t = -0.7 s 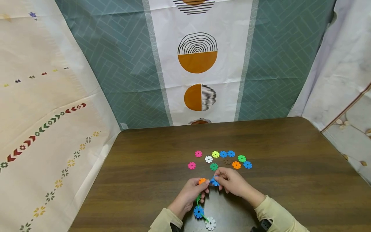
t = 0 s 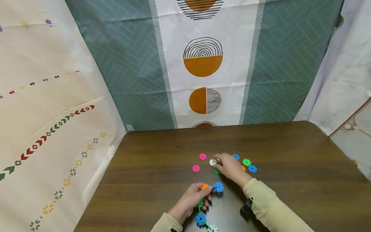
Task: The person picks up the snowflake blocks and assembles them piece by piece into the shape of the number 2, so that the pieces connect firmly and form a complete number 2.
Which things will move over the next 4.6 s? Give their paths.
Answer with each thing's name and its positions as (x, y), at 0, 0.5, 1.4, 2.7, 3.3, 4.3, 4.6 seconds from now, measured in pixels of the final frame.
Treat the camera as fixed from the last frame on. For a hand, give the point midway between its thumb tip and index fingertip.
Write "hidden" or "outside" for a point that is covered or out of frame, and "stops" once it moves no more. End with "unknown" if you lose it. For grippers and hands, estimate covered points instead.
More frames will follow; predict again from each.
white snowflake block: (213, 162) (214, 164) (225, 175) (224, 185) (222, 185) (222, 184) (221, 182)
dark green snowflake block: (217, 171) (217, 171) (217, 171) (217, 171) (217, 171) (225, 178) (227, 180)
right hand: (211, 163) (214, 165) (224, 176) (224, 188) (224, 180) stops

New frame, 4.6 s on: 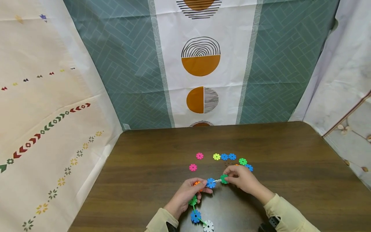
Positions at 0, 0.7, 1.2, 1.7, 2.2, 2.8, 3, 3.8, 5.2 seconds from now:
white snowflake block: (218, 180) (219, 180) (220, 183) (220, 184) (218, 186) (217, 188) (218, 189) (218, 187) (212, 178)
dark green snowflake block: (224, 179) (227, 181) (227, 184) (226, 185) (224, 186) (223, 188) (223, 188) (224, 188) (218, 176)
pink snowflake block: (193, 168) (193, 168) (193, 168) (193, 168) (193, 168) (193, 168) (193, 168) (209, 174) (228, 176)
right hand: (223, 179) (224, 181) (224, 182) (222, 182) (215, 171) (192, 167) (193, 169) (208, 174) (226, 180)

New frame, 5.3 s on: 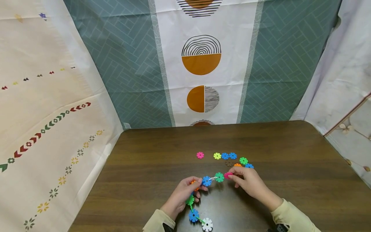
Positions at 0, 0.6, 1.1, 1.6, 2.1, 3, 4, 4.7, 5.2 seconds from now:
multicolored snowflake block chain: (190, 200) (189, 201) (189, 201) (189, 200) (189, 200) (189, 199) (188, 200) (195, 176) (196, 168)
blue snowflake block: (207, 181) (207, 184) (207, 184) (207, 184) (207, 183) (206, 183) (207, 185) (208, 179) (207, 173)
pink snowflake block: (228, 175) (227, 180) (228, 182) (227, 181) (227, 181) (227, 179) (227, 183) (228, 185) (226, 186)
blue snowflake block: (249, 167) (249, 167) (249, 167) (251, 169) (250, 170) (236, 179) (234, 185) (233, 187) (231, 190)
left hand: (202, 182) (202, 184) (203, 186) (202, 184) (202, 184) (202, 184) (202, 186) (198, 173) (224, 189)
right hand: (226, 179) (225, 183) (225, 185) (241, 172) (248, 171) (233, 178) (229, 183) (231, 186) (229, 189)

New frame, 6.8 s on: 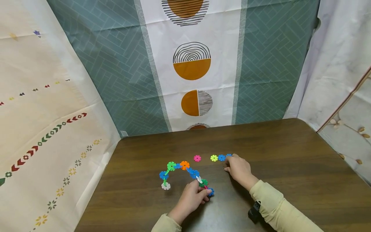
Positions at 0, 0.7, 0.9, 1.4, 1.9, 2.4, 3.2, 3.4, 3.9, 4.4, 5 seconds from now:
multicolored snowflake block chain: (185, 166) (186, 167) (188, 168) (191, 168) (192, 168) (189, 169) (189, 171) (189, 172) (187, 171) (185, 171) (185, 169)
blue snowflake block: (195, 174) (196, 175) (198, 176) (200, 176) (201, 176) (199, 176) (198, 180) (200, 181) (198, 179) (197, 179) (196, 176)
white snowflake block: (199, 179) (200, 181) (203, 182) (205, 182) (205, 182) (203, 181) (203, 185) (204, 186) (202, 184) (201, 183) (201, 181)
brown snowflake block: (227, 166) (222, 180) (219, 184) (217, 187) (216, 186) (215, 187) (215, 190) (216, 191) (214, 189) (213, 187) (212, 185)
yellow snowflake block: (214, 158) (214, 158) (214, 158) (214, 158) (214, 158) (214, 158) (214, 158) (213, 158) (216, 165) (222, 174) (218, 178)
left hand: (208, 190) (210, 193) (210, 195) (212, 195) (212, 192) (213, 192) (214, 195) (214, 196) (213, 194) (212, 193) (210, 191)
right hand: (224, 169) (220, 179) (218, 183) (214, 186) (214, 188) (213, 187) (210, 161) (210, 159) (213, 167) (217, 172) (218, 177)

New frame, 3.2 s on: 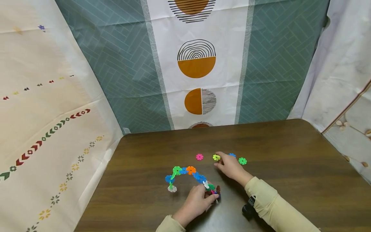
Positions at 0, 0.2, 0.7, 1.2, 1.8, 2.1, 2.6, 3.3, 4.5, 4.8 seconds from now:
yellow snowflake block: (216, 157) (216, 157) (219, 165) (225, 174) (222, 177) (220, 179) (218, 181) stops
orange snowflake block: (238, 166) (238, 166) (238, 166) (238, 166) (238, 166) (238, 166) (238, 166) (238, 166) (233, 172) (228, 173)
right hand: (213, 160) (213, 158) (216, 166) (220, 171) (220, 176) (218, 179) (217, 180) (224, 170) (232, 171) (227, 172)

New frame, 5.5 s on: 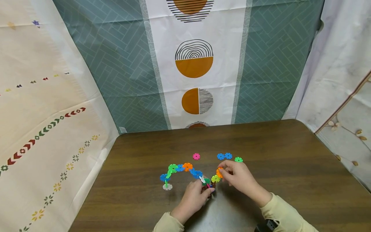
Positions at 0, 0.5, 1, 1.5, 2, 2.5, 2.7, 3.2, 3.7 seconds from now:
light green snowflake block: (239, 160) (239, 160) (239, 160) (239, 160) (240, 167) (229, 171) (227, 170) (223, 169) (223, 170)
right hand: (216, 172) (215, 173) (225, 164) (236, 162) (238, 169) (227, 171) (225, 170) (222, 169) (222, 171)

